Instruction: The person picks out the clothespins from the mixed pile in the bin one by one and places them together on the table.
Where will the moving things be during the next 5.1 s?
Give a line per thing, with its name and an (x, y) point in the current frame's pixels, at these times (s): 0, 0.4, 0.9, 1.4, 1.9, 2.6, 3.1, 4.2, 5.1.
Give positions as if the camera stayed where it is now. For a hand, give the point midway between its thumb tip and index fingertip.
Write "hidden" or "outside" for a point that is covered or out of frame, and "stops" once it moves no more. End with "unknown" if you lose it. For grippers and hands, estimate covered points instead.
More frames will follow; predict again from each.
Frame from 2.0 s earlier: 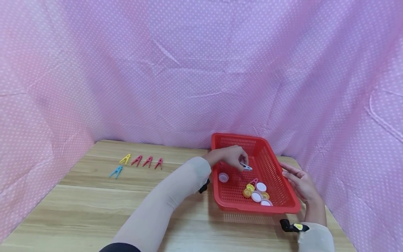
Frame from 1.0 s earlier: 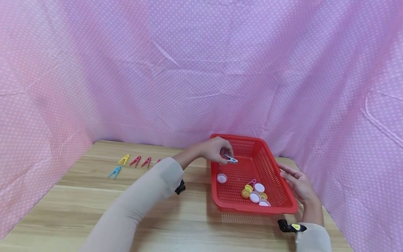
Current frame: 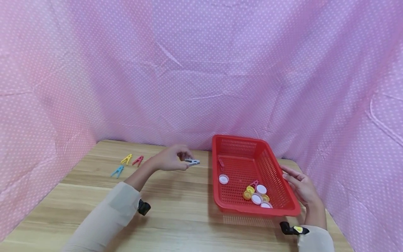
gray clothespin: (192, 162) (175, 164) (158, 166) (142, 159) (134, 160) (130, 167) (131, 170) (132, 171) hidden
left hand: (188, 165) (172, 167) (153, 169) (138, 163) (129, 164) (126, 173) (128, 175) (128, 177) (133, 169)

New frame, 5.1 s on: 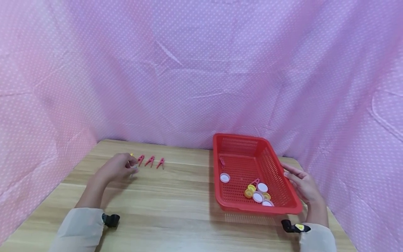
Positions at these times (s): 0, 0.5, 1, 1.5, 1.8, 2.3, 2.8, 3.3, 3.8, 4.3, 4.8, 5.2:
pink clothespin: (255, 183) (255, 183) (255, 183) (255, 183) (255, 183) (255, 183) (256, 182) (251, 179) (249, 177) stops
left hand: (134, 169) (159, 161) (192, 157) (222, 160) (234, 168) (246, 181) (250, 188) (243, 185) (245, 179) (246, 182) (242, 183) (245, 181)

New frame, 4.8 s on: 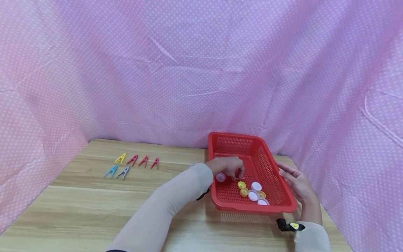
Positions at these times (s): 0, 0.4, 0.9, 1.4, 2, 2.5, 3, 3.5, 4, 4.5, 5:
pink clothespin: (241, 177) (242, 176) (244, 170) (241, 165) (225, 163) (209, 162) (189, 165) (169, 168) (155, 167) (149, 168) (138, 172)
left hand: (238, 182) (241, 180) (244, 176) (241, 169) (224, 166) (205, 165) (186, 168) (165, 171) (152, 170) (142, 171) (135, 174)

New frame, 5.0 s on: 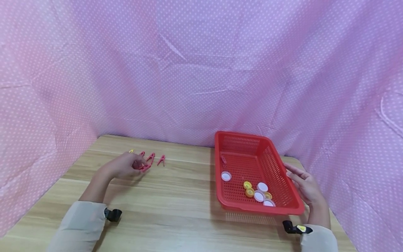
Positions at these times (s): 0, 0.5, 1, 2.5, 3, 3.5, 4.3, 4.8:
left hand: (142, 171) (143, 178) (144, 179) (148, 167) (165, 157) (194, 147) (235, 153) (238, 161)

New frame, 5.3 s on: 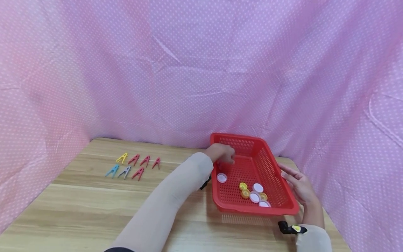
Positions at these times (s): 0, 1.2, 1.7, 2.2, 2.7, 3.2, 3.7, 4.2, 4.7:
pink clothespin: hidden (237, 164) (236, 163) (239, 173) (239, 177) (237, 179) (238, 180) (242, 176) (243, 173)
left hand: (232, 164) (237, 171) (236, 170) (239, 177) (240, 178) (236, 182) (236, 185) (240, 181) (243, 177)

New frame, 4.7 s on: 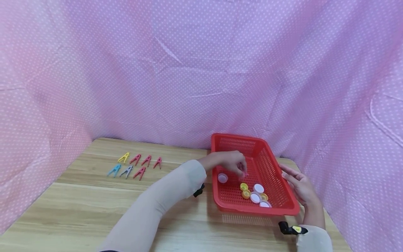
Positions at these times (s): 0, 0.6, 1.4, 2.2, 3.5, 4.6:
pink clothespin: (244, 173) (233, 165) (210, 160) (182, 164) (154, 181) (155, 174)
left hand: (244, 178) (234, 171) (210, 167) (183, 170) (152, 186) (155, 180)

